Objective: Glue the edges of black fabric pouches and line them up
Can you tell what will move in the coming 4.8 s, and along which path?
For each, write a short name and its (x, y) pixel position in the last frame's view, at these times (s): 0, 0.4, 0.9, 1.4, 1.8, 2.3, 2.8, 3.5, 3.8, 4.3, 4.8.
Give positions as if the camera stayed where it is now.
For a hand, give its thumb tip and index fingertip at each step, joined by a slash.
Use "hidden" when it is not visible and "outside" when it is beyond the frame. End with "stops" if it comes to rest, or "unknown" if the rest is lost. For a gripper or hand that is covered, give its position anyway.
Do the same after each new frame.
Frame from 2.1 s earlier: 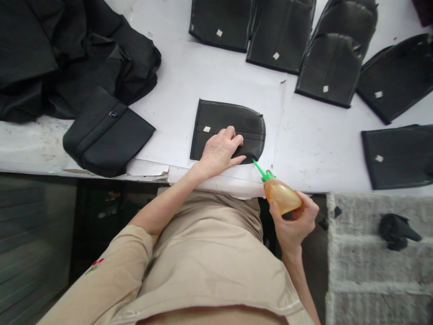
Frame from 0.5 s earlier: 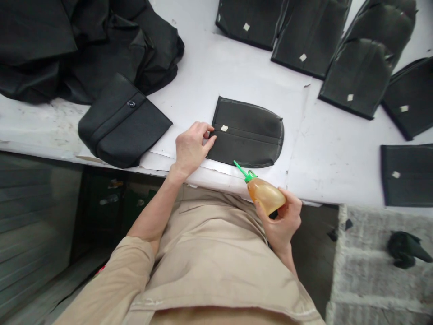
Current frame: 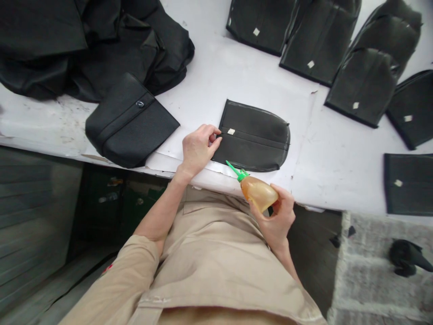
amber glue bottle with green nozzle: (257, 191) (248, 185) (266, 186) (342, 191) (377, 211) (408, 235) (408, 239) (410, 239) (406, 239) (402, 237) (402, 231)
black fabric pouch with white sticker: (253, 136) (254, 137) (249, 145) (243, 148) (244, 149) (275, 156) (396, 88) (384, 96) (363, 114) (358, 117) (356, 117)
left hand: (218, 139)/(220, 137) (217, 139)/(219, 136) (217, 139)/(218, 137) (217, 135)/(214, 140) (229, 142)/(217, 133) (275, 159)/(271, 132) (412, 115)/(424, 88) (395, 122)/(386, 110) (370, 140)/(365, 129) (358, 145)/(355, 137) (342, 177)/(344, 169)
right hand: (249, 200)/(270, 186) (241, 194)/(259, 178) (274, 184)/(266, 178) (374, 195)/(342, 181) (409, 221)/(373, 202) outside/(408, 228) outside/(401, 229) outside/(401, 229) outside/(400, 228) outside/(399, 228) outside/(397, 222)

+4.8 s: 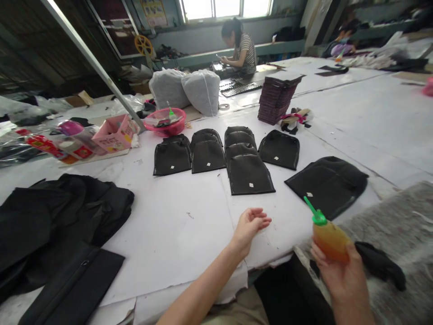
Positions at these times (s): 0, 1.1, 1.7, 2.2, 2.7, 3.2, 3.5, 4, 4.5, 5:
amber glue bottle with green nozzle: (330, 239) (227, 226) (226, 230) (240, 234) (234, 232) (230, 231) (216, 230) (222, 232) (226, 230) (245, 220)
black fabric pouch with white sticker: (74, 284) (38, 304) outside (144, 270) (153, 265) (146, 261) (150, 260) (158, 253) (167, 248) outside
left hand: (263, 219)/(261, 212) (113, 280)/(110, 269) (50, 300)/(59, 273) (149, 249)/(141, 234) (141, 230)/(145, 228) (141, 244)/(131, 231) (150, 222)/(151, 222) (176, 240)/(174, 231) (169, 224)/(173, 226) (142, 240)/(153, 213)
right hand: (341, 236)/(327, 231) (226, 222)/(227, 216) (226, 228)/(226, 221) (241, 231)/(241, 223) (235, 231)/(238, 223) (231, 226)/(232, 222) (217, 227)/(221, 223) (222, 227)/(223, 223) (226, 224)/(228, 220) (245, 213)/(245, 210)

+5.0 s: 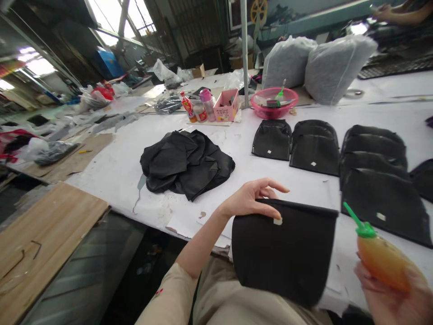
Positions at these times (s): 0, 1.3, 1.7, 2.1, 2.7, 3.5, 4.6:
amber glue bottle with green nozzle: (384, 261) (290, 210) (291, 211) (293, 212) (295, 210) (352, 241) (336, 223)
black fabric pouch with white sticker: (284, 248) (271, 222) (273, 218) (274, 219) (273, 219) (276, 220) (276, 222)
left hand: (285, 217)/(286, 196) (254, 239)/(246, 242) (263, 240)/(259, 237) (258, 239)/(257, 237) (278, 249)/(277, 246) (295, 241)/(296, 226) (303, 254)/(302, 215)
right hand: (396, 256)/(385, 248) (296, 208)/(289, 205) (297, 208)/(289, 206) (299, 209)/(290, 206) (305, 208)/(293, 204) (352, 241)/(363, 245) (324, 221)/(345, 217)

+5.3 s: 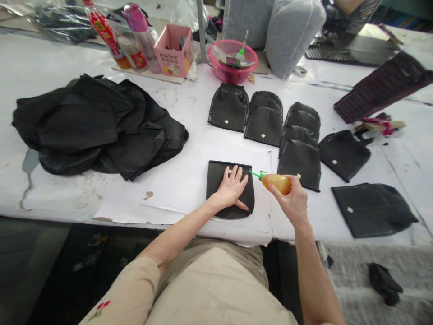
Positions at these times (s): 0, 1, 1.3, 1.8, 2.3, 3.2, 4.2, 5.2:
amber glue bottle with green nozzle: (277, 183) (276, 181) (278, 186) (281, 195) (283, 204) (283, 215) (285, 228) (285, 234)
right hand: (269, 182)/(280, 178) (270, 181)/(281, 174) (272, 187)/(283, 179) (274, 196)/(286, 188) (276, 205)/(288, 196) (277, 217)/(289, 208) (280, 232)/(291, 220) (280, 237)/(291, 226)

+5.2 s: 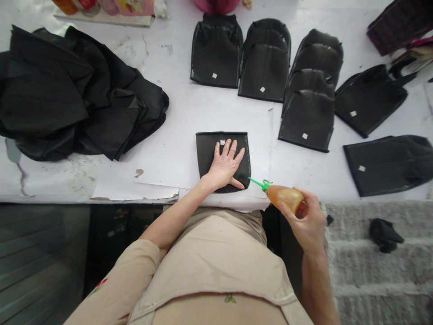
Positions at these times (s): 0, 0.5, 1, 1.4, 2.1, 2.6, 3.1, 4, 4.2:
amber glue bottle with green nozzle: (284, 199) (284, 201) (285, 201) (295, 199) (284, 203) (274, 202) (276, 204) (267, 205) (266, 205)
right hand: (278, 202)/(292, 190) (278, 206)/(290, 193) (281, 205)/(291, 191) (290, 201)/(302, 191) (278, 206)/(293, 195) (267, 207)/(283, 195) (267, 207)/(285, 196) (260, 210)/(277, 197) (258, 210)/(275, 197)

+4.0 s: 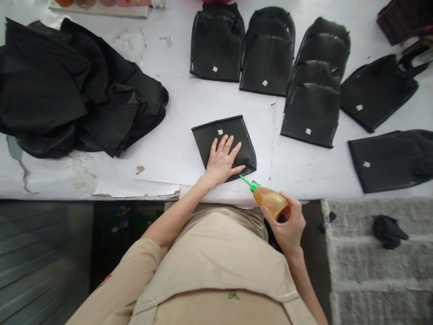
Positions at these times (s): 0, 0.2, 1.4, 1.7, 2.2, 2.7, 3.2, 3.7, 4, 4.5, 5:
amber glue bottle with green nozzle: (269, 201) (268, 201) (254, 202) (253, 201) (254, 201) (258, 202) (280, 195) (279, 198) (289, 198) (286, 198) (278, 199)
left hand: (243, 165)/(240, 144) (243, 164)/(240, 144) (233, 165)/(235, 148) (233, 164)/(235, 148) (233, 164)/(235, 148) (236, 163)/(236, 146) (238, 161)/(237, 145) (238, 161)/(236, 144) (240, 160)/(237, 143) (235, 176)/(237, 147) (244, 173)/(238, 146)
right hand: (262, 206)/(280, 193) (260, 206)/(278, 193) (248, 208)/(262, 193) (247, 206)/(262, 193) (248, 207)/(262, 192) (254, 207)/(267, 193) (272, 198)/(289, 190) (276, 200)/(285, 194) (292, 197)/(292, 193) (286, 199)/(293, 195) (269, 204)/(289, 194)

